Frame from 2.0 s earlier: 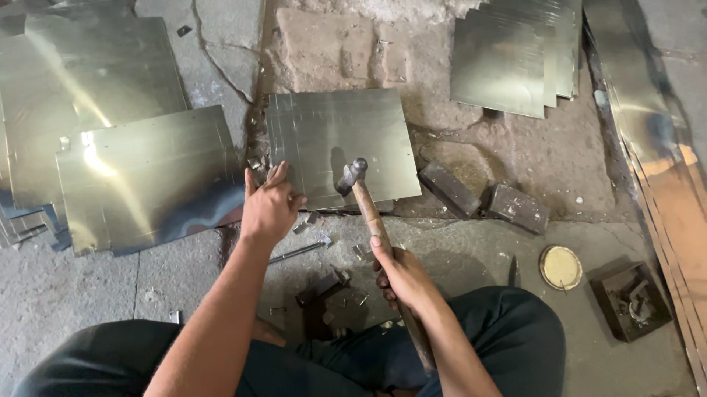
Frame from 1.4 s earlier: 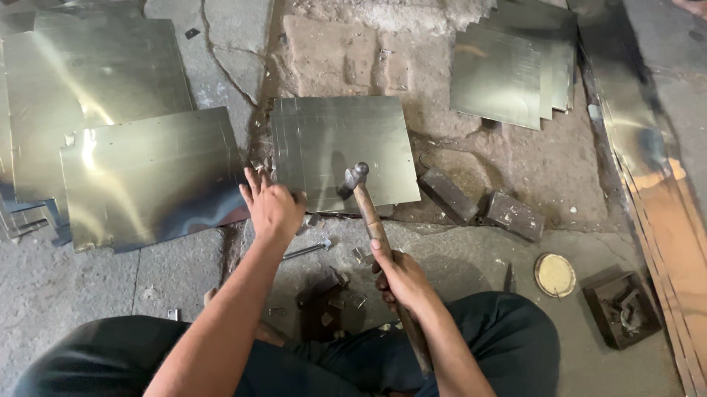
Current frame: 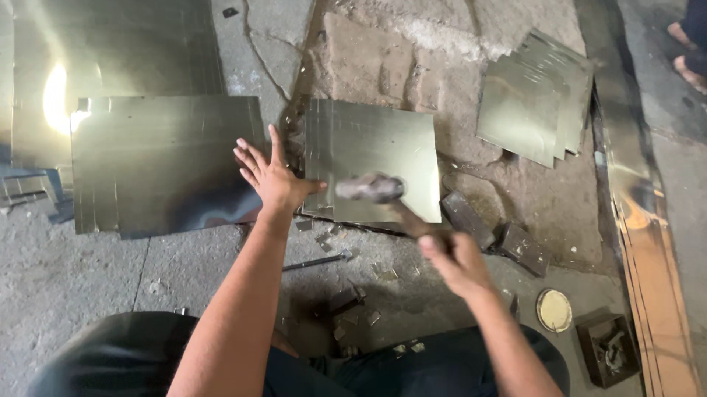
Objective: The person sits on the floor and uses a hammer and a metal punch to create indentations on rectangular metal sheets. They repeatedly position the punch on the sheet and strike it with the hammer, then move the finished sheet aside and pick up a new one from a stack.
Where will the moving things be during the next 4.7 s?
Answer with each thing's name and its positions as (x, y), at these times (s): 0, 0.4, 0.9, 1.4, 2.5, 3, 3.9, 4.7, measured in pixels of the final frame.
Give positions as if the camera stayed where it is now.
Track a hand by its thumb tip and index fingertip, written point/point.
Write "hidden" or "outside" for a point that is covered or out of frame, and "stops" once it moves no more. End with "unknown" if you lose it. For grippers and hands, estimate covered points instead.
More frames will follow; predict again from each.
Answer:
ball-peen hammer with wooden handle: (418, 225) (385, 234) (383, 234) (378, 233) (416, 253) (403, 250) (402, 247) (406, 245)
thin metal chisel: (315, 261) (315, 261) (315, 261) (315, 261) (302, 183) (310, 177) (306, 171) (309, 176)
left hand: (327, 187)/(268, 123) (328, 188)/(269, 125) (328, 187)/(270, 125) (326, 186)/(271, 125) (321, 196)/(309, 169) (318, 186)/(311, 181) stops
right hand: (424, 243)/(428, 259) (389, 245)/(409, 262) (385, 248)/(399, 255) (377, 246)/(394, 261) (421, 265)/(418, 292) (402, 264)/(407, 287) (408, 258)/(405, 288) (417, 263)/(409, 291)

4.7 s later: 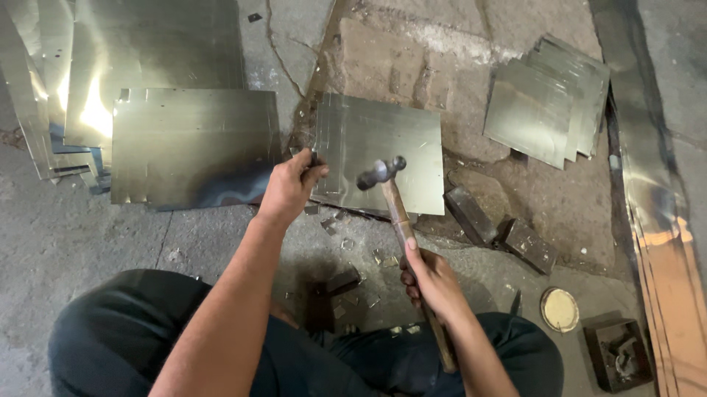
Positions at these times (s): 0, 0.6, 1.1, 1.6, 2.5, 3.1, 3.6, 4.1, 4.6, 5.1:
ball-peen hammer with wooden handle: (403, 228) (428, 257) (476, 319) (487, 340) (487, 340) (456, 307) (455, 280) (396, 237) stops
plain silver metal sheet: (379, 153) (379, 153) (377, 155) (389, 182) (293, 128) (292, 147) stops
thin metal chisel: (313, 160) (257, 147) (301, 171) (341, 225) (304, 202) hidden hidden (311, 257) stops
thick dark metal punch: (337, 285) (337, 285) (337, 285) (337, 285) (337, 285) (337, 285) (333, 219) (320, 163) (341, 171) (343, 174)
left hand: (323, 168)/(317, 166) (291, 145)/(288, 156) (319, 184)/(307, 188) (363, 218)/(350, 219) (319, 180)/(315, 196) (361, 271)/(334, 255) (345, 217)/(340, 233) (335, 170)/(325, 155) (353, 183)/(346, 173) (353, 186)/(346, 176)
right hand: (410, 240)/(404, 269) (432, 277)/(449, 283) (408, 273)/(411, 260) (431, 222)/(428, 220) (461, 224)/(438, 223) (426, 298)/(449, 277) (444, 292)/(437, 283) (399, 243)/(390, 269) (400, 240)/(394, 268) (403, 238)/(395, 267)

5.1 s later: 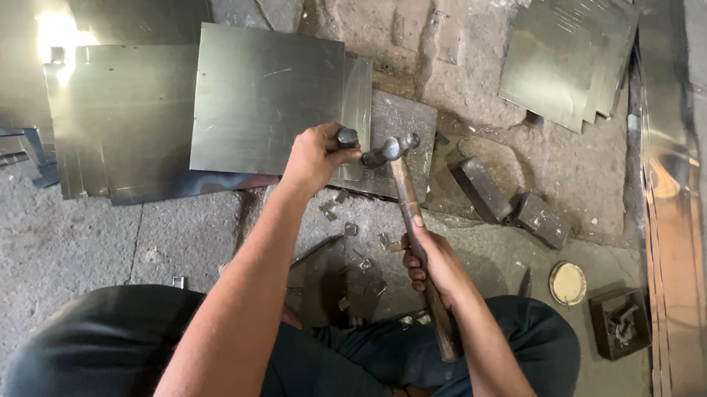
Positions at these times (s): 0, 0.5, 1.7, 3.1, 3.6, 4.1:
ball-peen hammer with wooden handle: (411, 216) (411, 219) (450, 194) (447, 211) (428, 221) (456, 205)
plain silver metal sheet: (281, 104) (281, 104) (281, 104) (281, 104) (281, 104) (270, 92)
thick dark metal punch: (344, 139) (344, 140) (358, 149) (349, 139) (343, 123) (327, 282)
left hand: (357, 155)/(348, 143) (358, 158)/(350, 143) (366, 165)/(354, 150) (360, 155)/(349, 138) (359, 149)/(349, 137) (334, 112)/(311, 80)
right hand: (418, 218)/(405, 248) (418, 218)/(404, 250) (476, 230)/(440, 248) (459, 237)/(428, 260) (433, 231)/(422, 263) (466, 222)/(439, 250)

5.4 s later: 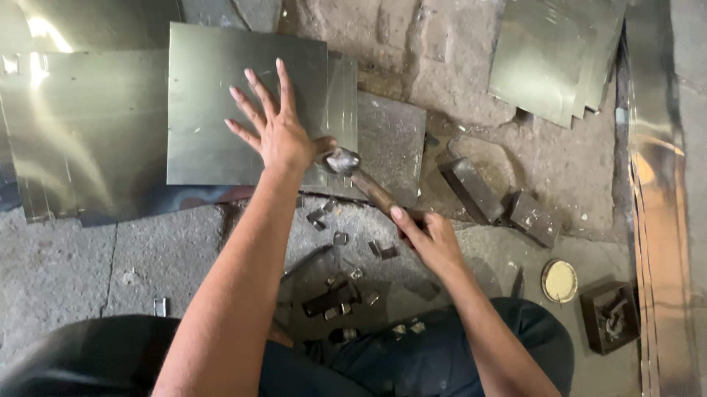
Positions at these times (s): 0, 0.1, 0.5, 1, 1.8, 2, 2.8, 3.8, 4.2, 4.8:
ball-peen hammer with wooden handle: (392, 208) (388, 207) (409, 203) (446, 233) hidden hidden hidden hidden (451, 222) (468, 235)
plain silver metal sheet: (261, 108) (264, 110) (253, 109) (256, 104) (404, 136) (419, 162) (434, 161) (50, 69) stops
metal sheet with blue-tinted edge: (91, 135) (91, 135) (91, 135) (91, 135) (91, 135) (102, 151) (146, 95) (307, 66) (353, 103) (358, 116)
left hand: (332, 151)/(275, 63) (333, 150)/(278, 63) (320, 134)/(258, 58) (254, 161)/(263, 188) (288, 174)/(304, 180) (189, 188)/(157, 225) (21, 134)/(42, 140) (252, 100)/(248, 83) (294, 141)/(283, 133) (304, 143)/(272, 116)
right hand: (396, 212)/(404, 239) (394, 210)/(401, 239) (413, 211)/(425, 232) (429, 238)/(449, 214) (461, 238)/(439, 219) (453, 226)/(448, 205) (462, 225)/(459, 212) (410, 215)/(407, 199) (439, 223)/(466, 201) (472, 259)/(455, 259)

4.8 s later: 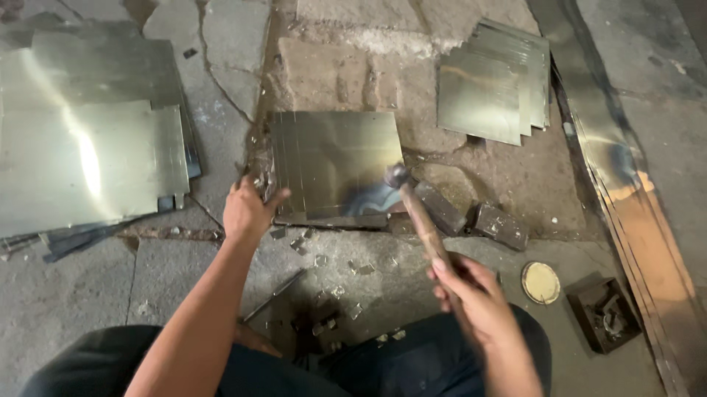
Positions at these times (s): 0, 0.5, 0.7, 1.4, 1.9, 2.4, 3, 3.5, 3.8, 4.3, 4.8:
ball-peen hammer with wooden handle: (433, 245) (395, 250) (394, 252) (385, 251) (389, 252) (386, 251) (386, 251) (395, 190) (364, 191) (356, 233) (369, 256)
thick dark metal punch: (316, 318) (335, 288) (325, 268) (289, 179) (294, 183) (292, 184) (294, 185) (294, 187) (289, 186) (292, 194) (302, 240)
left hand: (288, 192)/(261, 176) (330, 301)/(328, 292) (336, 287)/(323, 276) (306, 194)/(299, 178) (308, 197)/(299, 185) (306, 197)/(300, 183) (308, 200)/(302, 190) (305, 203)/(301, 190) (303, 199)/(298, 186) (305, 204)/(295, 189) (310, 254)/(299, 238)
right hand: (438, 265)/(428, 269) (392, 255)/(393, 277) (386, 257)/(389, 276) (381, 256)/(383, 274) (387, 253)/(387, 275) (383, 252)/(385, 274) (388, 249)/(386, 275) (386, 230)/(370, 242) (385, 203)/(372, 236) (362, 233)/(359, 261) (370, 252)/(369, 280)

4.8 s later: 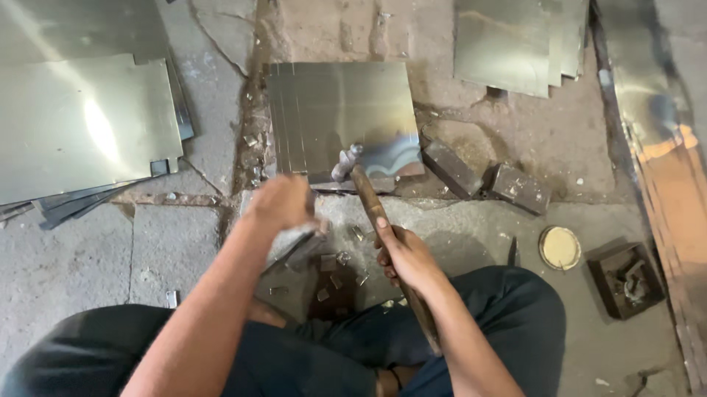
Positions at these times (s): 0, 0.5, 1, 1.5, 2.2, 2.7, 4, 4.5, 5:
ball-peen hammer with wooden handle: (380, 224) (382, 221) (380, 216) (383, 216) (375, 205) (373, 204) (359, 189) (341, 188) (397, 206)
metal sheet with blue-tinted edge: (344, 121) (347, 122) (348, 124) (352, 121) (341, 112) (332, 112) (329, 116) (323, 114) (348, 125)
thick dark metal punch: (308, 205) (315, 255) stops
left hand: (316, 221)/(304, 204) (304, 173)/(303, 159) (313, 173)/(292, 175) (307, 170)/(299, 161) (300, 160)/(291, 144) (298, 159)/(289, 118) (299, 154)/(232, 97) (292, 150)/(220, 95) (276, 213)/(259, 200)
right hand: (382, 220)/(380, 248) (383, 223)/(381, 253) (385, 222)/(381, 252) (384, 220)/(381, 249) (379, 212)/(374, 239) (379, 208)/(374, 236) (359, 199)/(378, 210) (348, 193)/(366, 212) (396, 216)/(395, 235)

